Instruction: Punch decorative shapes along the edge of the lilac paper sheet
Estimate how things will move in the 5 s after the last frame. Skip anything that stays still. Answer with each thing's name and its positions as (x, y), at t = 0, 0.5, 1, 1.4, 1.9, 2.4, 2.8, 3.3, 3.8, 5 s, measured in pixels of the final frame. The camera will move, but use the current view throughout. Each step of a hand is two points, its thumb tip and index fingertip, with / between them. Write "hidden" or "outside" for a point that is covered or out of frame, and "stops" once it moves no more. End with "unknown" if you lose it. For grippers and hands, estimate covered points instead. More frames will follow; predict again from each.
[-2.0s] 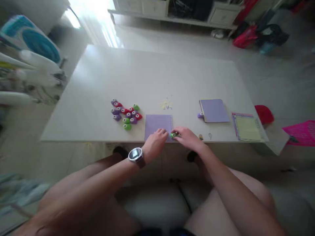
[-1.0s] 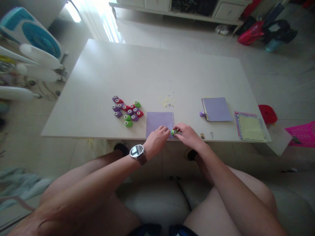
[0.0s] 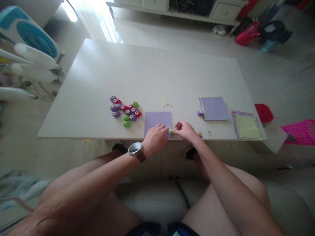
green craft punch: (171, 132) (172, 132) (171, 131) (171, 133) (171, 133) (171, 134) (174, 133) (177, 130) (185, 126) (184, 126)
left hand: (166, 137)/(167, 135) (168, 129)/(166, 130) (168, 128)/(164, 131) (174, 128)/(164, 131) (174, 128)/(164, 130) (174, 129)/(165, 130) (170, 124)/(164, 131) (165, 131)/(164, 131) (163, 135)/(166, 128) (160, 137)/(161, 124)
right hand: (170, 132)/(175, 128) (171, 131)/(175, 129) (171, 131)/(175, 130) (171, 131)/(175, 130) (170, 131)/(175, 130) (171, 132)/(175, 130) (174, 132)/(177, 130) (177, 132)/(175, 130) (188, 127)/(183, 124) (186, 127)/(182, 124)

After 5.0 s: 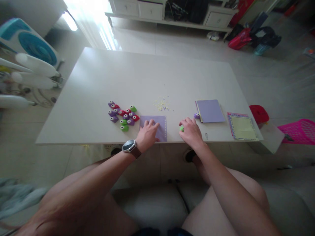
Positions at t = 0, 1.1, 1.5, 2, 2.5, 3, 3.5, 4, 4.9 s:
green craft punch: (182, 128) (168, 128) (163, 131) (140, 124) hidden hidden hidden (126, 124) (126, 124)
purple craft punch: (197, 116) (197, 116) (197, 116) (197, 116) (197, 116) (197, 116) (197, 116) (196, 116) (180, 130)
left hand: (158, 140)/(159, 128) (167, 134)/(172, 126) (164, 133)/(168, 130) (135, 125)/(140, 125) (135, 124)/(138, 124) (142, 130)/(140, 129) (144, 127)/(139, 126) (159, 138)/(163, 133) (161, 141)/(166, 139)
right hand: (183, 130)/(179, 127) (167, 130)/(170, 126) (164, 133)/(166, 127) (165, 139)/(162, 139) (165, 141)/(163, 143) (164, 142)/(163, 144) (164, 143)/(163, 145) (191, 123)/(194, 114) (179, 131)/(178, 130)

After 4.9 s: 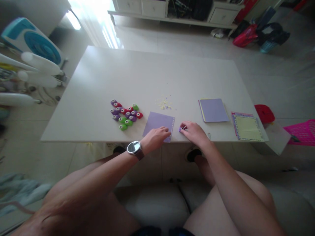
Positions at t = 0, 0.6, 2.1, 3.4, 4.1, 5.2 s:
purple craft punch: (182, 130) (177, 132) (174, 134) (172, 135) (173, 135) (178, 133)
left hand: (163, 141)/(168, 138) (165, 134)/(166, 137) (165, 137)/(166, 130) (171, 132)/(169, 130) (175, 133)/(169, 129) (167, 131)/(169, 130)
right hand: (181, 130)/(180, 129) (178, 131)/(177, 130) (173, 135)/(172, 133) (172, 134)/(173, 134) (171, 135)/(173, 134) (178, 132)/(179, 132)

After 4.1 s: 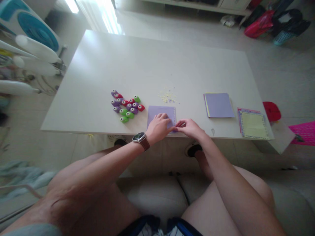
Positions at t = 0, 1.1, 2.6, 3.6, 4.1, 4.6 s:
lilac paper sheet: (162, 119) (161, 120) (161, 120) (169, 120) (173, 121) (173, 121)
purple craft punch: (175, 129) (181, 128) (181, 126) (189, 121) (181, 120) (143, 117)
left hand: (177, 128)/(171, 124) (169, 125)/(171, 124) (167, 127)/(171, 124) (173, 130)/(176, 126) (178, 128)/(185, 118) (142, 119)/(144, 119)
right hand: (173, 129)/(175, 128) (180, 127)/(181, 127) (184, 129)/(178, 124) (188, 124)/(186, 121) (177, 123)/(181, 120) (159, 134)/(157, 132)

